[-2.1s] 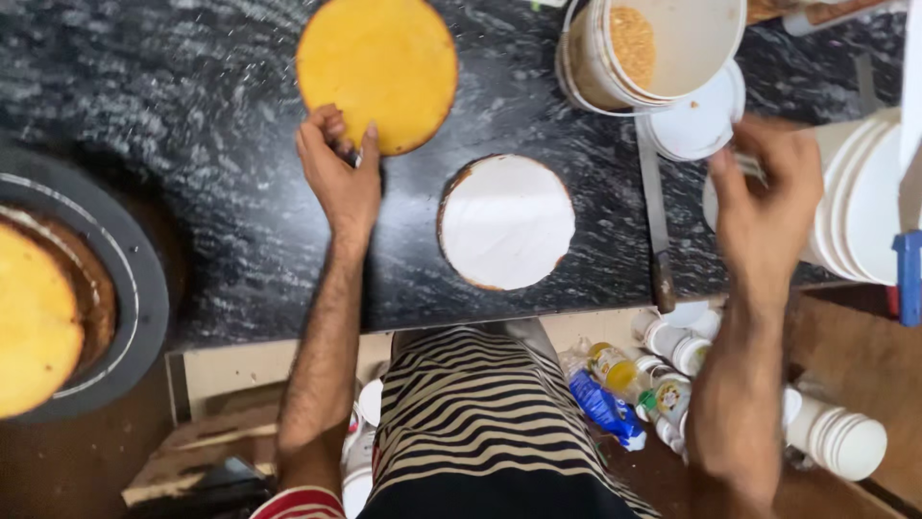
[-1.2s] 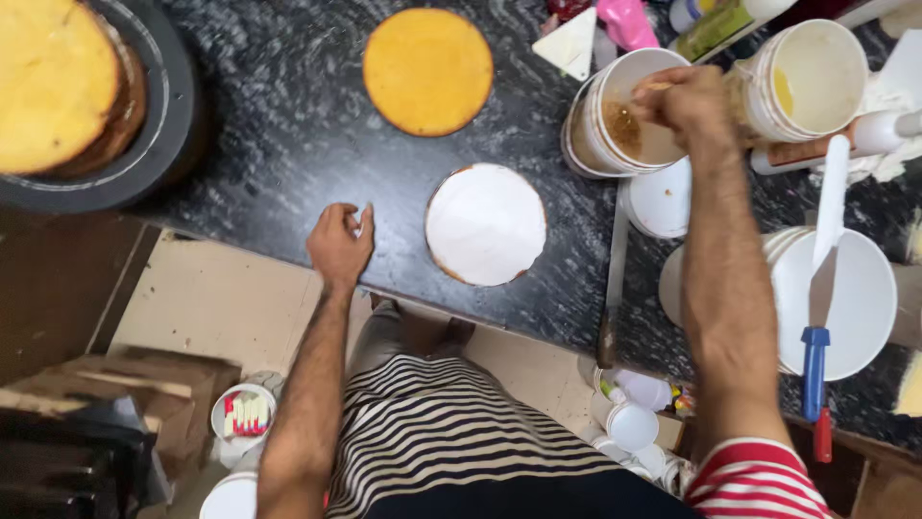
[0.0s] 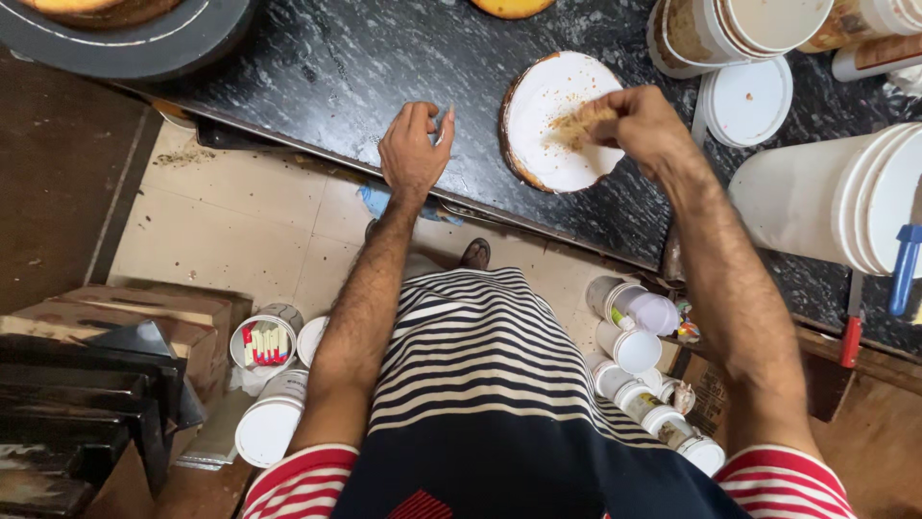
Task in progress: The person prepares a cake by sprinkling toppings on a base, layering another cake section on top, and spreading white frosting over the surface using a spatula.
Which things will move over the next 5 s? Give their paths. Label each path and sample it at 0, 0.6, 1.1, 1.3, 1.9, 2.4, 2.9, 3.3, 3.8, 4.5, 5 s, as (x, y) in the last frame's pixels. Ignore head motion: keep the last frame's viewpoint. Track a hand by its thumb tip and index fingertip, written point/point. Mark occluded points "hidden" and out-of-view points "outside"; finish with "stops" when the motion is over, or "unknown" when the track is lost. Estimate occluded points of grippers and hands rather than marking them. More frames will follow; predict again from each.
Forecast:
white round bucket lid: (748, 99) (748, 99) (748, 99) (748, 99) (748, 99) (748, 99) (748, 99) (748, 99) (748, 99) (748, 99) (757, 69)
handful of golden crunchy topping: (583, 124) (613, 150) (617, 144) (614, 154) (586, 87) (642, 106) (583, 159) (550, 116) hidden hidden hidden
right hand: (593, 127)/(582, 115) (623, 160)/(617, 148) (628, 133)/(621, 136) (618, 162)/(611, 155) (592, 74)/(586, 71) (643, 102)/(637, 102) (594, 156)/(586, 152) (555, 111)/(552, 114) (671, 119)/(659, 104) outside (703, 87)/(718, 71)

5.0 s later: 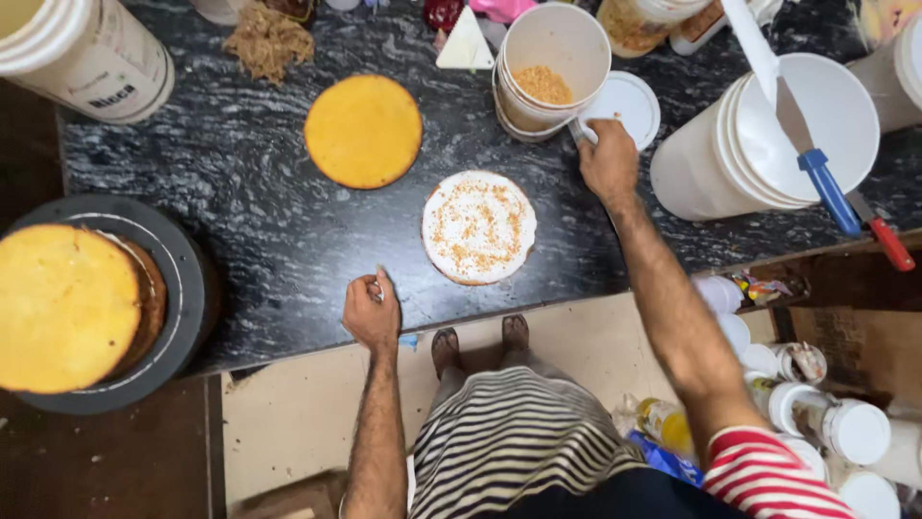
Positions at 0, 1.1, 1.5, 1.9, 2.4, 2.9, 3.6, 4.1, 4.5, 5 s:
white round bucket lid: (622, 110) (559, 60) (629, 154) stops
handful of pale chopped nuts: hidden hidden hidden hidden hidden hidden outside (677, 433) (579, 290) (537, 243)
left hand: (380, 272)/(375, 282) (375, 267)/(370, 279) (380, 273)/(374, 283) (394, 304)/(376, 313) (583, 375)/(568, 372) (562, 370)/(548, 365) (522, 389)/(505, 381) (486, 355)/(462, 333) (438, 370)/(423, 328) (443, 374)/(421, 333)
right hand: (584, 147)/(589, 129) (548, 130)/(530, 83) (558, 150)/(567, 151) (652, 383)/(661, 356) outside (837, 472)/(832, 469) outside/(861, 516) (693, 431)/(687, 429) (565, 293)/(565, 283) (533, 240)/(528, 234)

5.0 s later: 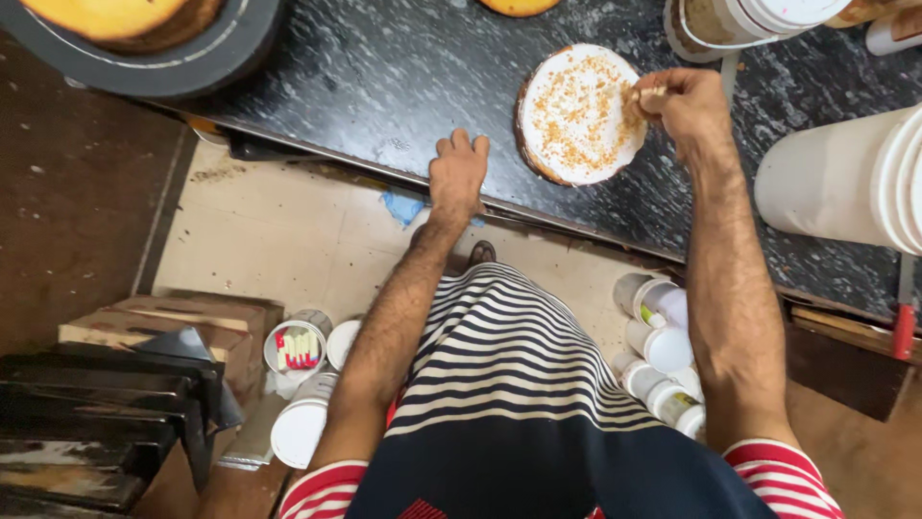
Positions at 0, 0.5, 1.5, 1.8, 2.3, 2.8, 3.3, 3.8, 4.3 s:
small yellow sponge cake layer: (519, 6) (519, 6) (519, 6) (519, 6) (519, 6) (519, 6) outside outside (398, 2)
handful of pale chopped nuts: (645, 95) (637, 127) (656, 82) (658, 128) (619, 150) hidden hidden hidden hidden
left hand: (475, 203)/(475, 148) (483, 205)/(485, 147) (484, 206)/(485, 149) (488, 208)/(484, 150) (486, 206)/(482, 147) (479, 199)/(463, 151) outside outside outside
right hand: (645, 90)/(642, 82) (623, 126)/(623, 121) (667, 74)/(658, 65) (667, 122)/(657, 116) (641, 159)/(626, 143) (658, 79)/(660, 63) outside outside outside

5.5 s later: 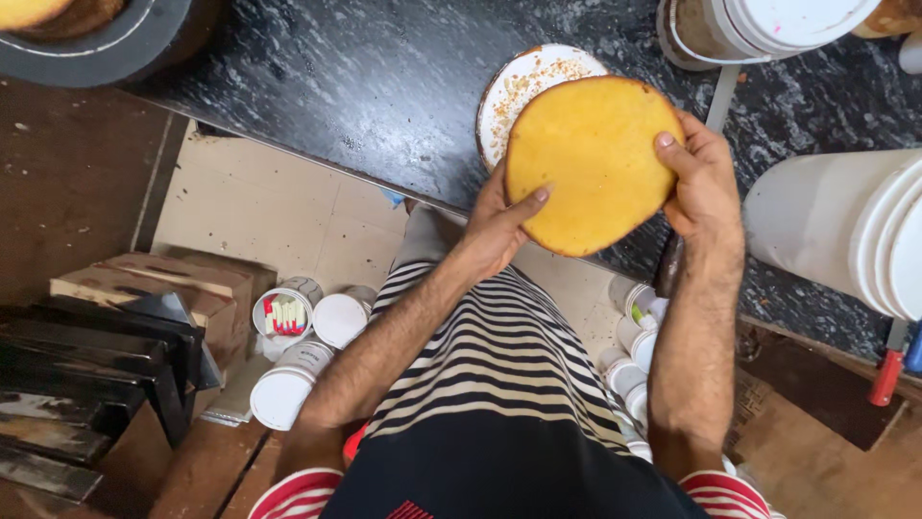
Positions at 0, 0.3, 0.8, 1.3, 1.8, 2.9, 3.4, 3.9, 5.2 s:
small yellow sponge cake layer: (592, 164) (589, 161) (552, 115) (555, 116) (575, 117) (556, 105) (548, 97) (531, 114) outside
left hand: (543, 191)/(538, 150) (543, 203)/(542, 175) (526, 181)/(531, 171) (569, 132)/(551, 66) (556, 104)/(538, 40) (566, 83)/(555, 5) (552, 209)/(593, 123) (382, 186)/(350, 148) outside
right hand: (656, 133)/(647, 107) (648, 113)/(641, 89) (586, 60)/(595, 37) (619, 48)/(627, 36) (628, 145)/(654, 119) (641, 162)/(651, 138) (636, 159)/(644, 134) (563, 141)/(608, 134) (524, 200)/(543, 179)

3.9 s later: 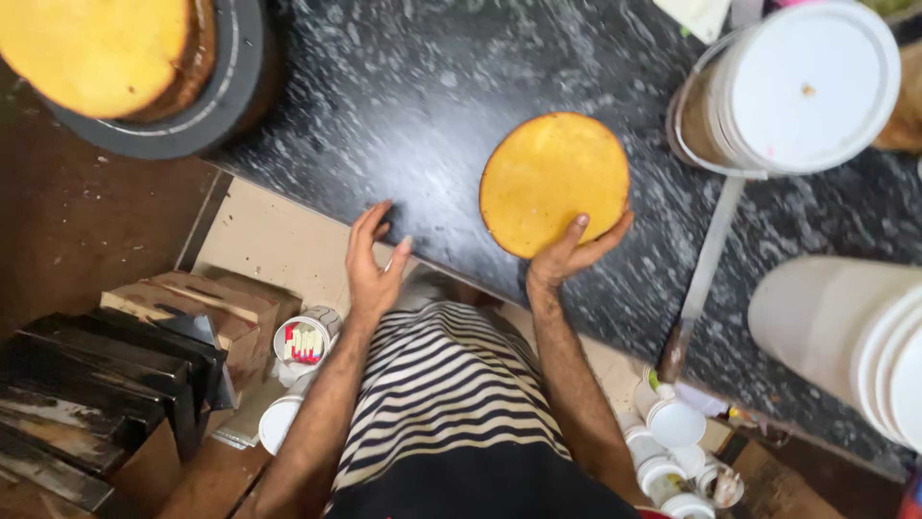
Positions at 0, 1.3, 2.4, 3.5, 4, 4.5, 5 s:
small yellow sponge cake layer: (555, 186) outside stops
brown fibrous rag: hidden outside (582, 281) (596, 326) (527, 262) (651, 298) (638, 300)
dark grey cake turntable: (209, 95) (209, 95) (209, 95) (209, 95) (209, 95) (209, 95) (209, 39)
large yellow layered cake: (101, 52) (101, 52) (101, 52) (101, 52) (101, 52) (101, 52) outside
left hand: (407, 241)/(383, 205) outside (530, 275)/(558, 285) (593, 386)/(610, 306) (523, 193)/(546, 231) (497, 237)/(515, 210) (203, 84)/(195, 73)
right hand: (582, 216)/(626, 212) (539, 267)/(559, 248) (602, 278)/(597, 254) (610, 301)/(580, 278) (522, 308)/(550, 270) (658, 285)/(673, 274) (645, 308)/(689, 280)

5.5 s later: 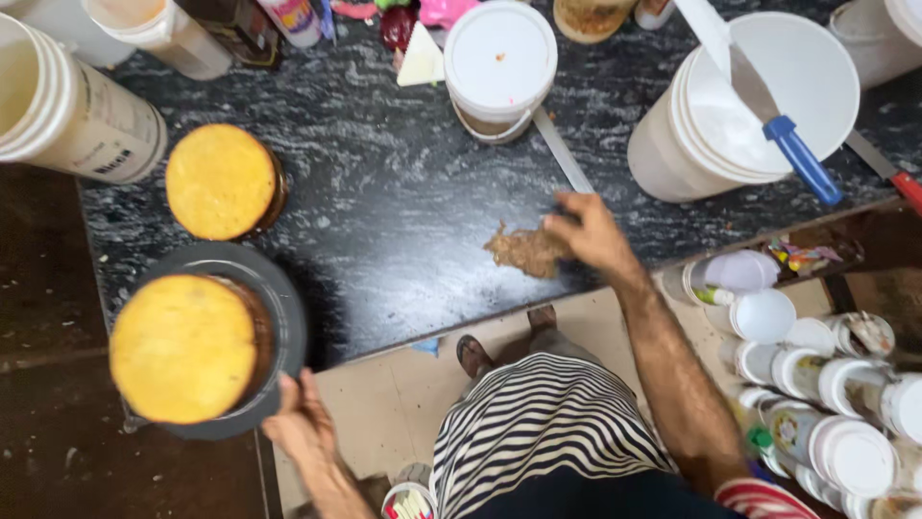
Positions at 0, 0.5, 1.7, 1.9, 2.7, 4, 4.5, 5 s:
white bucket of crunchy topping: (498, 87) (469, 102) outside outside hidden hidden hidden hidden
white round bucket lid: (500, 56) (468, 76) outside outside hidden hidden hidden hidden
brown fibrous rag: (526, 249) (522, 266) (522, 266) (522, 266) (537, 268) (321, 317) stops
dark grey cake turntable: (259, 334) (382, 295) (409, 272) (404, 281) (444, 283) (463, 277) (502, 291) (502, 291)
large yellow layered cake: (184, 349) (319, 286) (343, 256) (328, 264) (393, 236) (419, 234) (443, 254) (424, 266)
long knife with wooden handle: (565, 156) (565, 156) (565, 156) (565, 156) (565, 156) (584, 228) (565, 268) (519, 279)
left hand: (287, 379)/(275, 371) (375, 365)/(331, 348) (353, 342)/(332, 328) (338, 349)/(333, 344) (345, 325)/(355, 310) (376, 307)/(345, 300) (380, 257)/(355, 234) (488, 238)/(472, 205)
right hand: (546, 218)/(556, 188) (508, 69)/(510, 77) outside outside (544, 301)/(543, 273) (600, 290)/(601, 295) (585, 316)/(577, 277) (556, 360)/(552, 322)

